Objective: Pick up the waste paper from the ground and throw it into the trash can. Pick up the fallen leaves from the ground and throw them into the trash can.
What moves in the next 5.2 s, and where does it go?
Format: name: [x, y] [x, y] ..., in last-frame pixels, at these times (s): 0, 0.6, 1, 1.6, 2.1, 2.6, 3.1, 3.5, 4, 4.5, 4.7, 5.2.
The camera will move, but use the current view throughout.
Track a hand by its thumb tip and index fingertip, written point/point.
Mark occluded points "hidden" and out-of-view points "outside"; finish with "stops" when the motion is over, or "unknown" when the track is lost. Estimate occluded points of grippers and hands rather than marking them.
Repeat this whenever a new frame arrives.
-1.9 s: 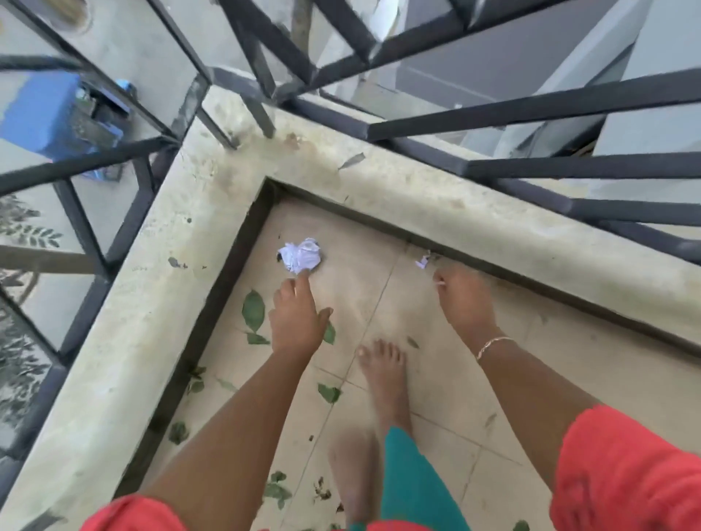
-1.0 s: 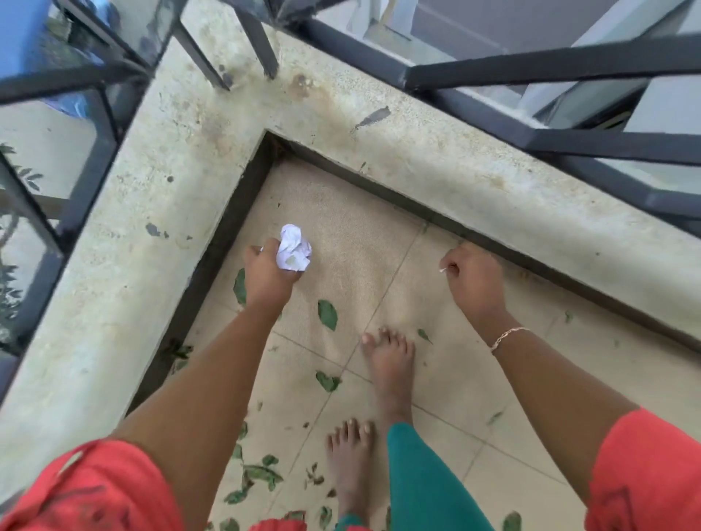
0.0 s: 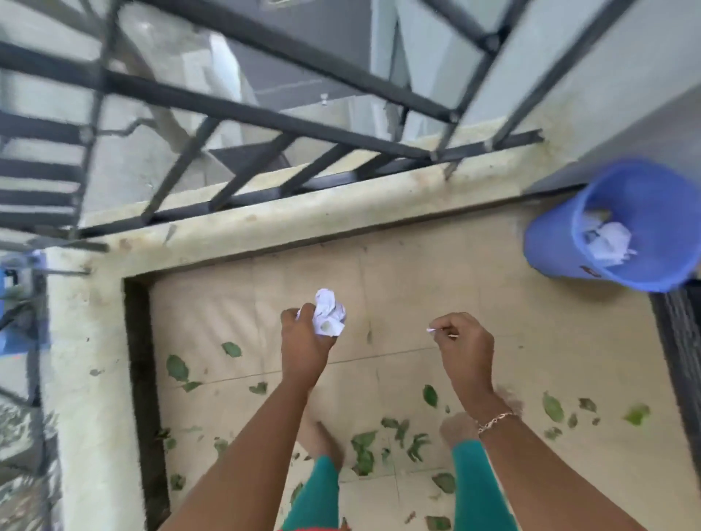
crumpled white paper ball: [328, 313] [563, 268] [591, 226] [584, 249] [584, 249] hidden hidden hidden hidden hidden hidden hidden
small white paper scrap: [432, 330] outside hidden hidden hidden hidden hidden hidden hidden hidden hidden hidden
left hand: [338, 326]/[320, 317] [635, 283]/[615, 271] [691, 233]/[648, 222] [675, 274]/[678, 215] outside unknown
right hand: [439, 335]/[428, 330] outside outside outside outside outside outside unknown

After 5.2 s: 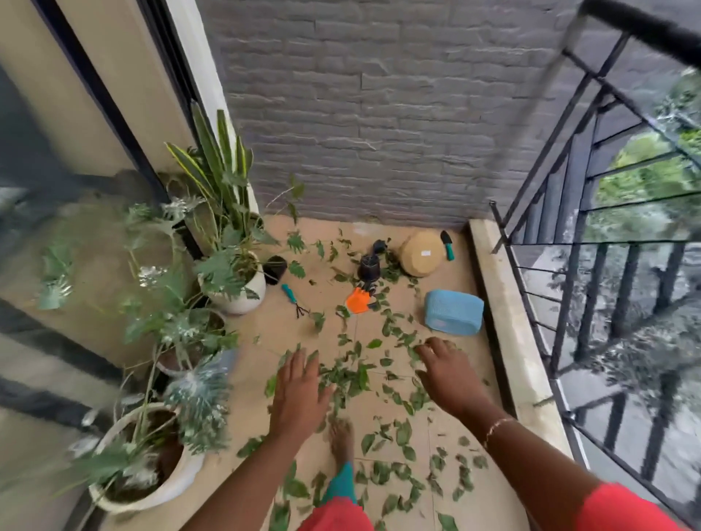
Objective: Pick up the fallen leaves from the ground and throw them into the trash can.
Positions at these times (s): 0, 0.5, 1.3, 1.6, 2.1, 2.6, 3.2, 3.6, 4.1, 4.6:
bunch of green leaves: hidden hidden hidden hidden [323, 213] [318, 244] [295, 232] [331, 239] hidden hidden
left hand: [331, 375]/[316, 342] [318, 241]/[312, 231] [307, 169]/[297, 168] [305, 163]/[300, 164] [323, 213]/[323, 213] [319, 246]/[321, 239] [295, 238]/[295, 237] [330, 237]/[334, 234] [358, 260]/[358, 247] [353, 266]/[361, 260]
right hand: [418, 371]/[417, 348] [397, 269]/[395, 250] [371, 153]/[369, 151] [361, 152]/[362, 151] [353, 214]/[353, 212] [346, 243]/[339, 238] [351, 244]/[346, 242] [360, 251]/[357, 247] [366, 240]/[363, 240] [380, 245]/[381, 236]

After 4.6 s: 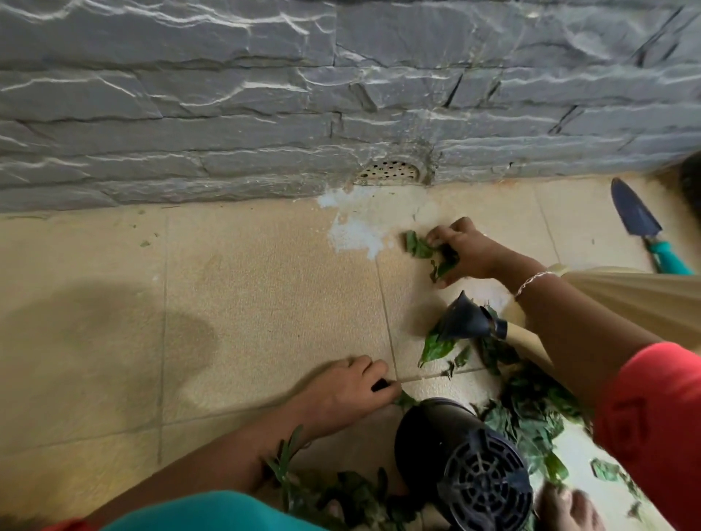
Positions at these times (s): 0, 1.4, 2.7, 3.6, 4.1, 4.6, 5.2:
bunch of green leaves: hidden [321, 307] [374, 331] [448, 330] [456, 328] [487, 367] [501, 373]
tan watering can: [635, 312] [635, 312] [635, 312] outside outside stops
left hand: [363, 404]/[392, 382] [319, 297]/[331, 272] [410, 265]/[398, 311] [463, 358]/[454, 292] [460, 351]/[455, 332] [478, 334]/[486, 334] [511, 307]/[545, 345]
right hand: [441, 288]/[429, 242] [397, 348]/[383, 340] [443, 352]/[408, 284] [521, 346]/[534, 283] [513, 439]/[478, 371] [526, 368]/[498, 360] [496, 372]/[489, 346]

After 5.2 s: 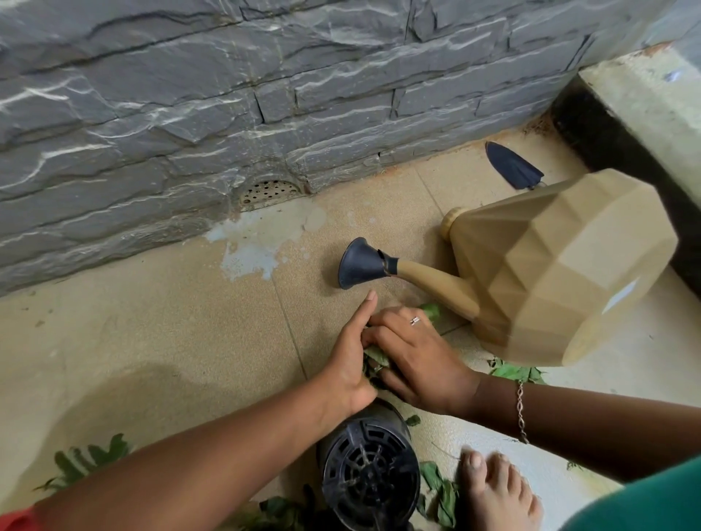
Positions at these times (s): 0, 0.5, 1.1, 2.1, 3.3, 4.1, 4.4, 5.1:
bunch of green leaves: [379, 359] [311, 354] [321, 350] [353, 353] [330, 377] [405, 382] [408, 391] [399, 357]
left hand: [378, 292]/[416, 319] [331, 321]/[323, 322] [380, 359]/[376, 333] [363, 297]/[381, 314] [359, 358]/[360, 355] [420, 321]/[423, 352] [442, 339]/[440, 351] [438, 351]/[449, 351]
right hand: [376, 359]/[362, 336] [398, 337]/[386, 306] [457, 397]/[431, 368] [369, 332]/[365, 326] [506, 411]/[518, 386] [422, 370]/[418, 376] [425, 375]/[421, 366] [486, 417]/[503, 366]

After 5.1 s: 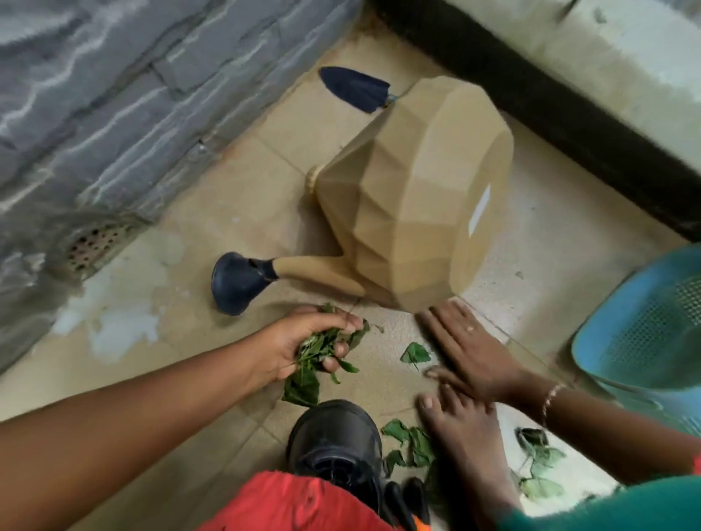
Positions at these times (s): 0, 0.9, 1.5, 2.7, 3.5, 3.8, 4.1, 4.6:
bunch of green leaves: [317, 358] [395, 374] [452, 373] [377, 357] [366, 357] [364, 351] [358, 350] [376, 364]
left hand: [352, 330]/[360, 327] [426, 348]/[436, 347] [486, 332]/[498, 350] [399, 325]/[406, 327] [390, 321]/[396, 321] [383, 315]/[389, 318] [375, 314]/[381, 316] [402, 327]/[409, 336]
right hand: [422, 359]/[423, 302] [466, 334]/[455, 336] [469, 345]/[469, 301] [514, 329]/[511, 333] [523, 286]/[516, 276] [444, 317]/[436, 317] [409, 315]/[396, 303] [428, 325]/[424, 326]

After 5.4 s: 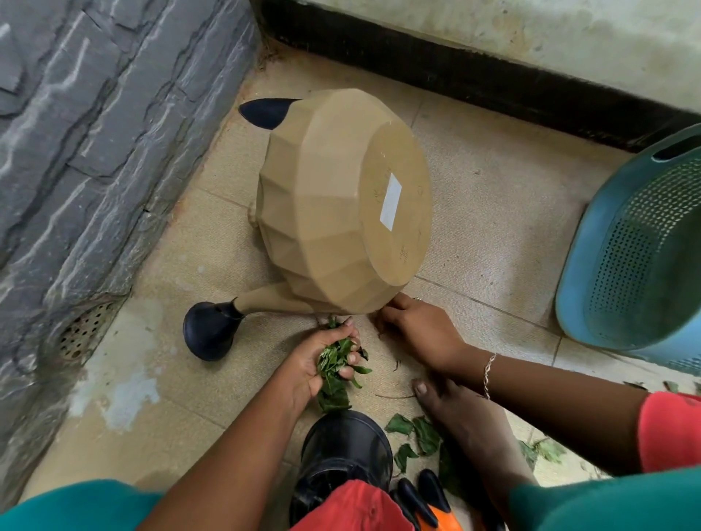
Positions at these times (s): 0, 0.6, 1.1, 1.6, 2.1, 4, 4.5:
bunch of green leaves: [336, 370] [343, 365] [380, 361] [392, 447] hidden [466, 352] hidden
left hand: [355, 325]/[356, 337] [364, 325]/[373, 333] [415, 327]/[424, 334] [466, 368]/[436, 368] unknown
right hand: [385, 324]/[374, 314] [396, 350]/[394, 354] [412, 329]/[415, 328] [418, 360]/[444, 315] unknown

